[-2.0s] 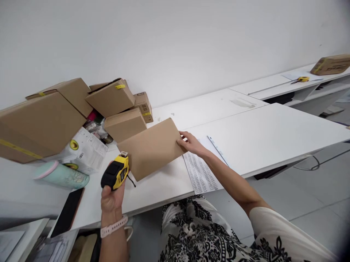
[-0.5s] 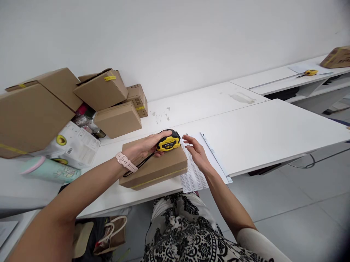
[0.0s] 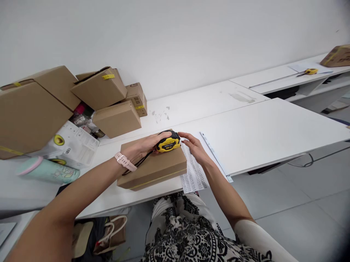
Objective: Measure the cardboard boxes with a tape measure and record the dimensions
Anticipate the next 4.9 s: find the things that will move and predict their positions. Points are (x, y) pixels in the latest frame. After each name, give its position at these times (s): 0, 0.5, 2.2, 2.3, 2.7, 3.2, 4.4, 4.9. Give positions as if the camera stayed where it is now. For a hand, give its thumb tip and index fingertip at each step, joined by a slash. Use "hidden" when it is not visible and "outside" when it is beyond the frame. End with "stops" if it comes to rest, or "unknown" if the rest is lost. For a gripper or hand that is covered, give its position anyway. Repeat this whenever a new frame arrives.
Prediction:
yellow and black tape measure: hidden hidden hidden (95, 165) (83, 175) (145, 228) (157, 228) (155, 228)
right hand: (182, 141)/(177, 134) (176, 143)/(167, 142) (168, 147)/(163, 147) (168, 146)/(163, 146) (172, 127)/(168, 126) (155, 127)/(149, 128) (150, 134)/(155, 138) (150, 134)/(155, 138)

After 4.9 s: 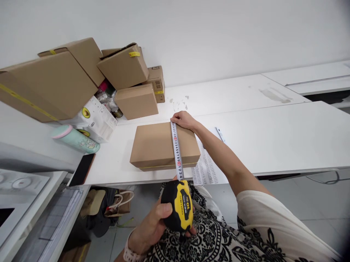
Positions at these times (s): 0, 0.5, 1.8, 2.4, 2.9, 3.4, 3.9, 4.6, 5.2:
brown cardboard box with yellow tape stripe: (164, 146) (164, 146) (164, 146) (161, 139) stops
yellow and black tape measure: (177, 206) (133, 205) (125, 166) (117, 146) (164, 198) (177, 195) (181, 198) (179, 196) (160, 172)
left hand: (170, 205)/(183, 181) (127, 197)/(141, 176) (127, 169)/(115, 150) (109, 148)/(106, 132) (151, 198)/(165, 171) (173, 192)/(183, 182) (179, 196)/(180, 173) (175, 193)/(187, 187) (165, 177)/(158, 148)
right hand: (172, 120)/(176, 124) (206, 108)/(200, 110) (181, 130)/(180, 123) (185, 121)/(185, 112) (181, 103)/(175, 103) unknown

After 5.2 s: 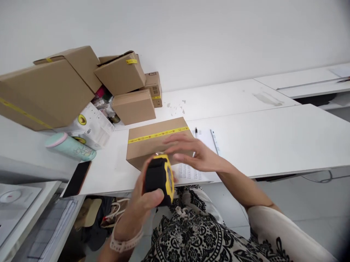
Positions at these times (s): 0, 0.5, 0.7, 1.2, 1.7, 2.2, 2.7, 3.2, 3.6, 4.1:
brown cardboard box with yellow tape stripe: (157, 142) (166, 142) (161, 139) (149, 129) stops
yellow and black tape measure: (159, 180) (148, 141) (143, 136) (136, 124) (133, 126) stops
black and clear pen: (196, 133) (196, 133) (200, 130) (214, 135) (230, 121) (221, 119) (218, 120) stops
paper sheets with columns of numbers: (198, 157) (201, 158) (198, 156) (208, 163) (209, 160) stops
left hand: (165, 186)/(158, 156) (162, 143)/(151, 126) (159, 138)/(149, 128) (162, 133)/(152, 119) (213, 156)/(208, 142) stops
right hand: (177, 152)/(170, 152) (201, 139)/(203, 139) (195, 137)/(196, 133) (211, 144)/(205, 140) (219, 128)/(221, 132) (208, 129)/(211, 131) (208, 133)/(212, 135) stops

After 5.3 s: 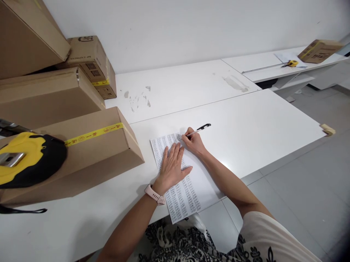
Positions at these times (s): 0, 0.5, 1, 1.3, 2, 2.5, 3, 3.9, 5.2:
brown cardboard box with yellow tape stripe: (75, 155) (75, 155) (75, 155) (75, 155) (75, 155) (75, 155) (75, 155) (75, 155) (82, 161)
yellow and black tape measure: (30, 159) (30, 159) (30, 159) (30, 159) (30, 159) (30, 159) (30, 159) (30, 159) outside
black and clear pen: (196, 131) (198, 131) (197, 131) (197, 130) (197, 131) (198, 131) (198, 131) (182, 146) (182, 162)
right hand: (182, 136)/(187, 138) (182, 136)/(187, 138) (182, 136)/(187, 138) (182, 136)/(187, 138) (182, 136)/(187, 138) (183, 136)/(187, 138) (183, 136)/(187, 138) (184, 137)/(174, 132) (132, 171)/(128, 147)

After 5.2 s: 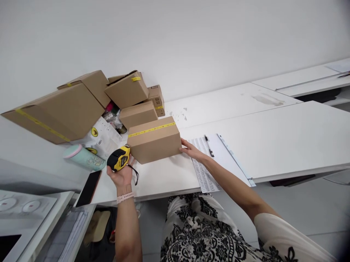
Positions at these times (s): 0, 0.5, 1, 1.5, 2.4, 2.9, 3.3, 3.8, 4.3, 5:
brown cardboard box with yellow tape stripe: (155, 140) (168, 148) (174, 157) stops
yellow and black tape measure: (119, 159) (126, 158) (157, 148) (162, 149) (134, 154) (131, 155) (126, 155) (125, 161) (124, 161) (177, 213)
left hand: (108, 165)/(121, 154) (108, 160)/(121, 152) (143, 141)/(152, 140) (150, 141)/(161, 140) (128, 149)/(134, 148) (126, 150)/(132, 149) (121, 150)/(127, 151) (117, 155)/(125, 156) (117, 156)/(124, 156) (169, 230)/(179, 185)
right hand: (179, 148)/(176, 136) (195, 140)/(192, 135) (191, 134)/(187, 143) (187, 138)/(193, 144) (198, 138)/(200, 141) (195, 137)/(190, 137) (194, 139)/(190, 139) (194, 139)/(189, 139) (193, 139)/(189, 139) (180, 119)/(182, 120)

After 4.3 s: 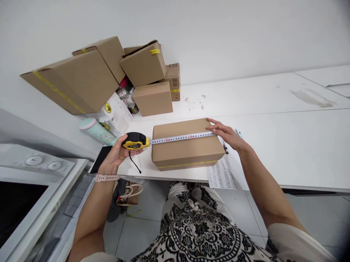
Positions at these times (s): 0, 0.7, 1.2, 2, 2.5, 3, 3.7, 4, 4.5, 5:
brown cardboard box with yellow tape stripe: (186, 144) (186, 144) (186, 144) (186, 144) (186, 144) (186, 144) (185, 132) (182, 122) (179, 122) (179, 122)
yellow and black tape measure: (135, 141) (187, 204) (215, 205) (213, 209) (205, 208) (170, 208) (144, 159) (148, 137) (194, 161) (198, 146)
left hand: (129, 135)/(136, 137) (180, 220)/(191, 176) (209, 207)/(211, 176) (204, 215)/(206, 171) (203, 207)/(205, 170) (168, 198)/(167, 167) (139, 164)/(141, 135) (145, 136)/(146, 121) (194, 150)/(195, 142) (199, 130)/(200, 135)
right hand: (212, 130)/(206, 129) (202, 105)/(203, 107) (183, 118)/(184, 120) (185, 121)/(186, 123) (185, 121)/(187, 123) (219, 103)/(210, 105) (211, 123)/(213, 123) (202, 108)/(207, 110) (185, 92)/(182, 96) unknown

